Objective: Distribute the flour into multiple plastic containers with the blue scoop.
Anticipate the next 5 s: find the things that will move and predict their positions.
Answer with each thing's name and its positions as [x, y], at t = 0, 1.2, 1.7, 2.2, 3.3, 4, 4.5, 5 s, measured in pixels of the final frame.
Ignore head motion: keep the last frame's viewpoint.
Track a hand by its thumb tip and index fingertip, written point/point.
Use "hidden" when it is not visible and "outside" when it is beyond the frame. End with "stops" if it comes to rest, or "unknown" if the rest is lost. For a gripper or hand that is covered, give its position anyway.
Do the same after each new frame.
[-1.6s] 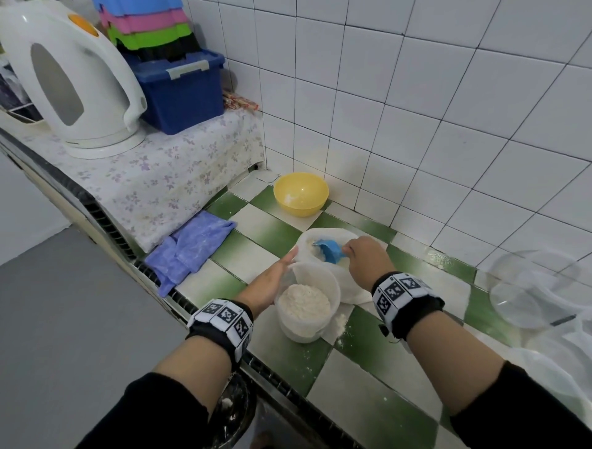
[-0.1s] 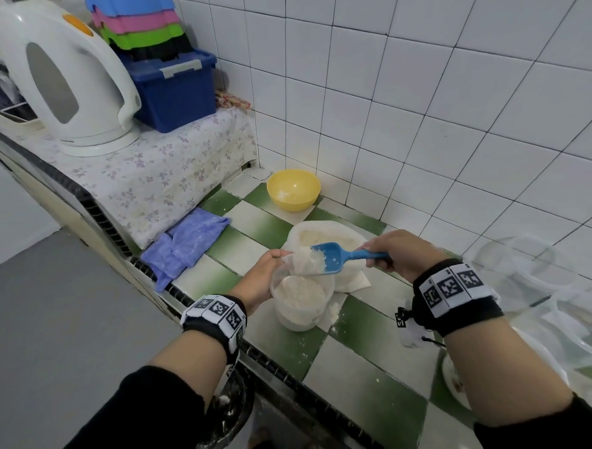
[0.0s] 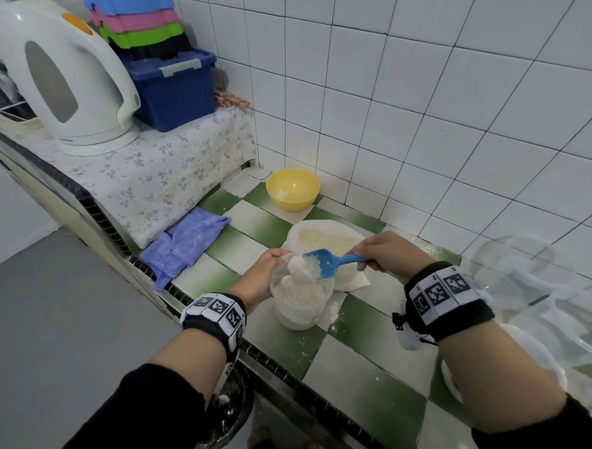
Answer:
blue plastic scoop: [327, 262] [349, 239] [341, 247] [332, 247] [315, 272] [313, 284] [353, 231] [340, 238]
left hand: [288, 265]/[293, 262] [285, 258]/[285, 235] [297, 262]/[302, 240] [290, 256]/[293, 238] [284, 259]/[288, 262] [285, 259]/[288, 262] [282, 256]/[284, 237] [291, 258]/[293, 236]
right hand: [356, 251]/[346, 260] [374, 242]/[370, 239] [360, 247]/[355, 250] [355, 246]/[353, 259] [345, 264]/[337, 270] [339, 270]/[325, 267] [385, 227]/[378, 236] [360, 244]/[359, 244]

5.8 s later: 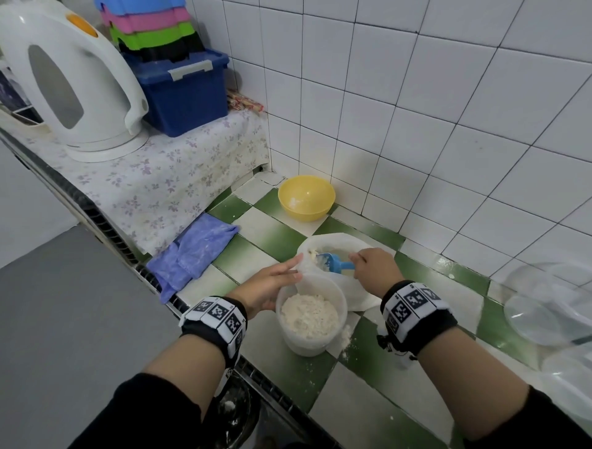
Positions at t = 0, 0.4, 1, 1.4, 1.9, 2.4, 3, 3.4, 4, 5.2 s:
blue plastic scoop: [334, 263] [341, 262] [355, 274] [326, 302] [349, 271] [366, 270] [349, 277] [342, 267] [348, 276] [326, 306]
left hand: [301, 277]/[301, 258] [301, 277]/[301, 257] [294, 284]/[298, 284] [291, 284]/[299, 283] [291, 283]/[297, 275] [295, 277]/[297, 256] [296, 277]/[297, 258] [296, 276]/[298, 259] [288, 287]/[296, 283] [287, 288]/[297, 283]
right hand: [352, 254]/[354, 273] [369, 260]/[363, 272] [394, 267]/[388, 280] [359, 291]/[351, 298] [394, 268]/[387, 286] [383, 269]/[388, 270] [366, 278]/[379, 286] [364, 275]/[363, 283] [380, 278]/[373, 289] [358, 300]/[351, 300]

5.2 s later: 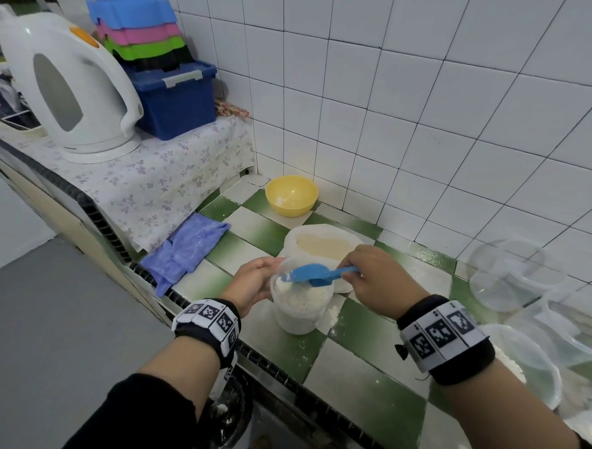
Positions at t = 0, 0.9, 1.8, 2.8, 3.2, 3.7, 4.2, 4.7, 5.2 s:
blue plastic scoop: [315, 275] [323, 280] [328, 262] [338, 256] stops
clear plastic container: [302, 297] [301, 298] [301, 296] [300, 296] [313, 301] [426, 295] [487, 295] [489, 303] [490, 304]
left hand: [279, 270]/[288, 266] [280, 271]/[288, 266] [280, 267]/[287, 267] [285, 265]/[293, 262] [301, 267]/[308, 264] [408, 265]/[411, 258] [469, 267]/[472, 262] [472, 274]/[474, 271] [477, 273]/[478, 271]
right hand: [343, 270]/[336, 272] [356, 275]/[344, 269] [367, 262]/[365, 272] [343, 277]/[351, 284] [340, 309]/[346, 295] [471, 300]/[471, 291] [521, 302]/[531, 292] [542, 309]/[556, 306] outside

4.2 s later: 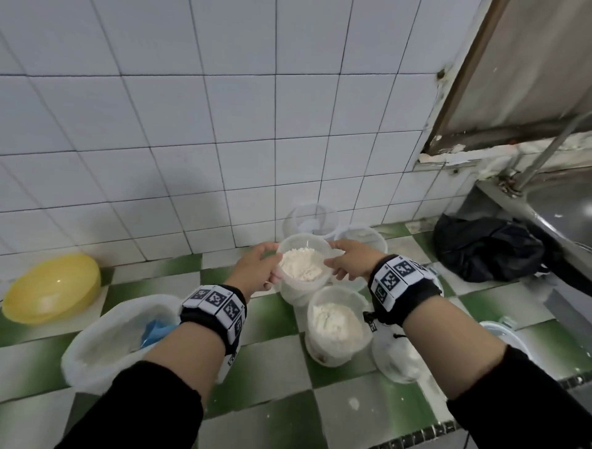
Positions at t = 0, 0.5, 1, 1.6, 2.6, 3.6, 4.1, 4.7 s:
clear plastic container: [363, 243] [363, 243] [357, 257] [368, 245] [124, 434] [119, 434] stops
white plastic flour bag: [122, 342] [122, 342] [122, 342] [122, 342] [122, 342] [136, 338] [127, 338] [138, 337]
left hand: [279, 256]/[280, 249] [286, 258]/[287, 253] [287, 256]/[289, 252] [282, 254]/[280, 249] [54, 431]/[77, 389] [80, 345]/[68, 334] [64, 331]/[66, 330] [62, 340]/[67, 327]
right hand: [323, 262]/[326, 246] [338, 256]/[345, 244] [382, 249]/[384, 235] [395, 233]/[397, 216] [154, 401]/[136, 370] [185, 302]/[191, 287] [167, 296]/[164, 284] [190, 291]/[182, 273]

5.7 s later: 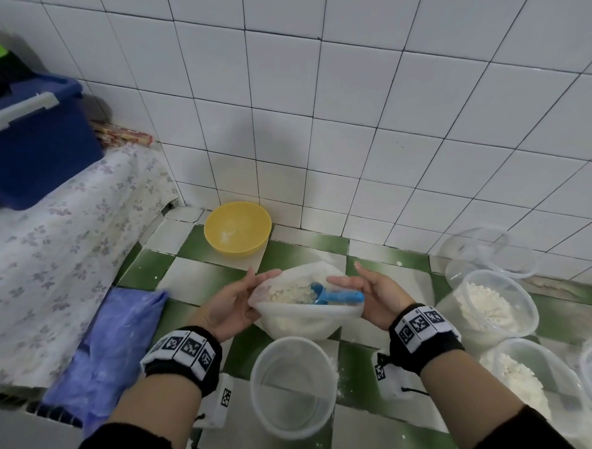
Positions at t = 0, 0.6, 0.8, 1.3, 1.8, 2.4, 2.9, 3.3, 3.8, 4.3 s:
left hand: [251, 271]/[279, 279] [244, 281]/[261, 279] [245, 275]/[261, 282] [275, 285]/[281, 280] [261, 280]/[273, 276] [260, 290]/[267, 277] [262, 302]/[257, 290] [253, 309]/[253, 294] [253, 298]/[265, 293] [258, 294]/[262, 294]
right hand: [354, 267]/[328, 287] [363, 278]/[344, 277] [366, 273]/[351, 274] [335, 286]/[326, 286] [349, 286]/[336, 282] [351, 296]/[340, 285] [357, 310]/[364, 290] [357, 317]/[366, 292] [357, 318]/[361, 295] [347, 293]/[341, 291]

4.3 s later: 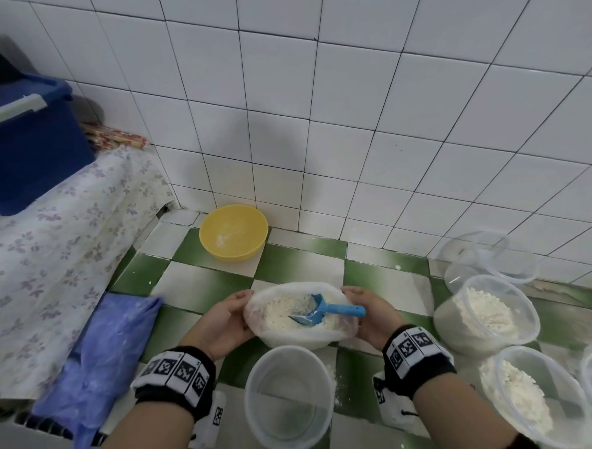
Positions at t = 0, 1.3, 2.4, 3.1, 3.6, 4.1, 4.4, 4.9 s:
blue plastic scoop: [321, 310] [324, 325] [334, 330] [337, 335] [318, 421] [308, 431] [316, 409] [324, 334]
left hand: [254, 300]/[258, 300] [265, 313]/[274, 299] [271, 319]/[268, 298] [262, 324]/[269, 313] [256, 324]/[261, 311] [256, 325]/[261, 313] [254, 321]/[258, 310] [267, 315]/[272, 300]
right hand: [345, 299]/[339, 296] [348, 300]/[342, 296] [341, 311]/[341, 320] [361, 300]/[357, 307] [336, 356]/[333, 360] [331, 366]/[320, 368] [353, 333]/[345, 340] [347, 307]/[339, 309]

